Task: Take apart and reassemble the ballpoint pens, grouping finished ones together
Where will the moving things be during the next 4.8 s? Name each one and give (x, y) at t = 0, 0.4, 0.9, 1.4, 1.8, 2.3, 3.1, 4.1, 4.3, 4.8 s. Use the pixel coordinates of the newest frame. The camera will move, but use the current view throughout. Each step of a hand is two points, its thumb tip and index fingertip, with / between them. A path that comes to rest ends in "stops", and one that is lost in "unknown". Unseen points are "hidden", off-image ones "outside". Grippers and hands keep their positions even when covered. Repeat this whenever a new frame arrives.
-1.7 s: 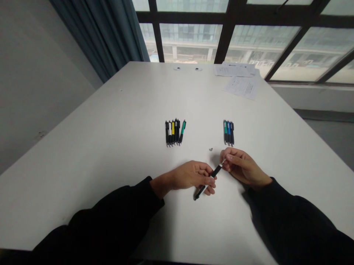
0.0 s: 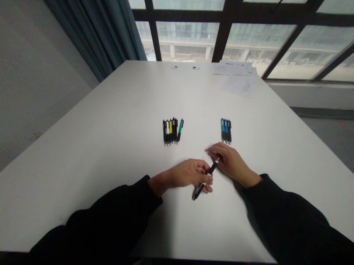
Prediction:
white pen with black grip: (206, 180) (206, 180) (205, 180) (205, 181) (204, 183) (205, 181) (205, 182) (200, 149) (216, 158) (218, 173)
silver pen tip cone: (207, 150) (218, 155) (219, 157) (218, 161) (218, 161) (218, 162) (219, 163) hidden hidden hidden
left hand: (217, 182)/(211, 178) (217, 182)/(210, 178) (217, 181)/(211, 178) (216, 182)/(210, 178) (216, 183)/(209, 180) (217, 182)/(209, 179) (217, 183)/(209, 179) (199, 145)/(199, 149) (216, 171)/(211, 168) (225, 188)/(220, 182)
right hand: (210, 154)/(205, 152) (221, 154)/(218, 153) (219, 156)/(217, 156) (218, 160)/(216, 159) (213, 162)/(225, 170) (218, 155)/(219, 167) (218, 157)/(218, 170) (217, 154)/(218, 155) (224, 144)/(224, 146) (218, 147)/(220, 163)

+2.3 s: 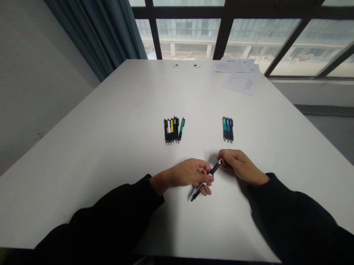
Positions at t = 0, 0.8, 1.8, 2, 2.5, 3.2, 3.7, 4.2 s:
white pen with black grip: (206, 180) (206, 181) (201, 148) (218, 157) (220, 173) (217, 167) (203, 145) (219, 131)
left hand: (218, 181)/(210, 178) (219, 183)/(210, 178) (200, 144)/(200, 148) (218, 171)/(213, 167) (227, 187)/(221, 181) (226, 181)/(218, 175) (212, 153)/(205, 155) (209, 152)/(205, 155)
right hand: (220, 154)/(221, 166) (220, 156)/(220, 169) (219, 153)/(220, 154) (226, 142)/(226, 144) (219, 146)/(222, 162) (220, 143)/(209, 151) (208, 163)/(212, 166) (219, 142)/(223, 148)

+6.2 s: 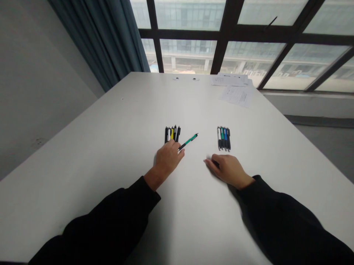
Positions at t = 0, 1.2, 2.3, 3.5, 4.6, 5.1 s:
green pen with black grip: (188, 142) (196, 149) (197, 150) (197, 153) (182, 173) (181, 172)
left hand: (182, 149)/(179, 149) (179, 147)/(178, 146) (180, 145)/(179, 149) (181, 147)/(178, 164) (203, 174)/(195, 176) (200, 171)/(194, 181)
right hand: (206, 161)/(215, 167) (213, 153)/(214, 152) (213, 151)/(215, 156) (216, 148)/(220, 162) (202, 167)/(208, 179) (203, 171)/(202, 171)

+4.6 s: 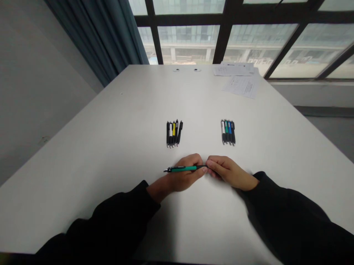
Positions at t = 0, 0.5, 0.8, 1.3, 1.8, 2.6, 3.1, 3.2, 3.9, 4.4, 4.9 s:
green pen with black grip: (185, 169) (184, 168) (184, 167) (184, 167) (184, 167) (184, 158) (181, 157) (179, 156) (181, 155) (181, 156) (178, 152)
silver pen tip cone: hidden (207, 165) (207, 164) (207, 165) (208, 166) (205, 163) (208, 163) (210, 163) hidden hidden (210, 158)
small metal pen spring: hidden hidden hidden hidden hidden hidden hidden hidden (204, 162) (206, 163) (211, 163)
left hand: (206, 169)/(199, 171) (204, 166)/(197, 176) (204, 166)/(198, 175) (204, 166)/(198, 176) (208, 169)/(202, 171) (206, 164)/(200, 164) (203, 163)/(197, 162) (202, 160)/(195, 160) (201, 159)/(195, 160) (202, 160)/(195, 160) (199, 156)/(193, 156)
right hand: (206, 162)/(212, 174) (207, 166)/(206, 166) (206, 168)/(206, 162) (205, 164)/(207, 169) (206, 171)/(210, 167) (205, 167)/(206, 166) (206, 166)/(209, 165) (208, 165)/(210, 163) (206, 167)/(206, 163) (210, 167)/(211, 167) (215, 163)/(217, 165)

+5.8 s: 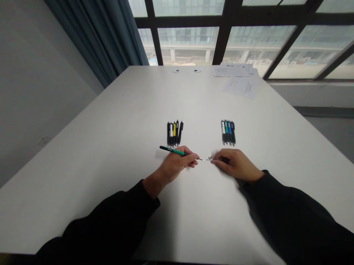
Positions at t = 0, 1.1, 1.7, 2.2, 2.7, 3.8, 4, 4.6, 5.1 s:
green pen with black grip: (180, 152) (183, 156) (178, 151) (178, 151) (179, 151) (209, 163) (208, 164) (210, 162) (209, 162)
thin ink refill: (201, 160) (206, 162) (213, 161) (211, 163) (211, 161) (211, 160) (211, 160) hidden hidden
left hand: (200, 156)/(194, 157) (202, 157)/(196, 160) (194, 148)/(188, 152) (193, 149)/(188, 153) (196, 150)/(189, 155) (201, 165)/(203, 161) (200, 166)/(202, 162) (197, 162)/(201, 160) (196, 161)/(198, 160)
right hand: (213, 162)/(215, 163) (210, 166)/(209, 165) (225, 165)/(227, 169) (222, 165)/(222, 165) (222, 164)/(223, 166) (226, 165)/(225, 164) (224, 168)/(224, 167) (225, 166)/(226, 166) (226, 165)/(226, 165)

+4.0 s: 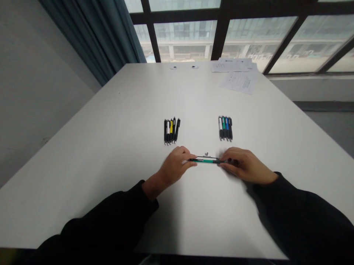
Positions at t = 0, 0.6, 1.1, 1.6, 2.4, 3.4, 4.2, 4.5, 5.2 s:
green pen with black grip: (205, 161) (207, 159) (206, 159) (207, 159) (207, 160) (205, 182) (204, 184) (204, 186) (206, 188)
thin ink refill: (207, 157) hidden hidden hidden hidden (208, 161) (224, 156) (226, 156) (219, 168)
left hand: (197, 163)/(199, 159) (194, 159)/(198, 157) (193, 159)/(195, 157) (193, 159)/(194, 155) (192, 160)/(195, 157) (212, 181)/(207, 176) (211, 185)/(205, 178) (211, 185)/(205, 179) (215, 192)/(210, 182)
right hand: (221, 165)/(221, 163) (222, 163)/(223, 163) (223, 162)/(223, 162) (222, 162)/(223, 161) (222, 164)/(220, 161) (219, 164)/(216, 165) (236, 149)/(235, 149) (235, 145)/(237, 149) (219, 170)/(220, 169)

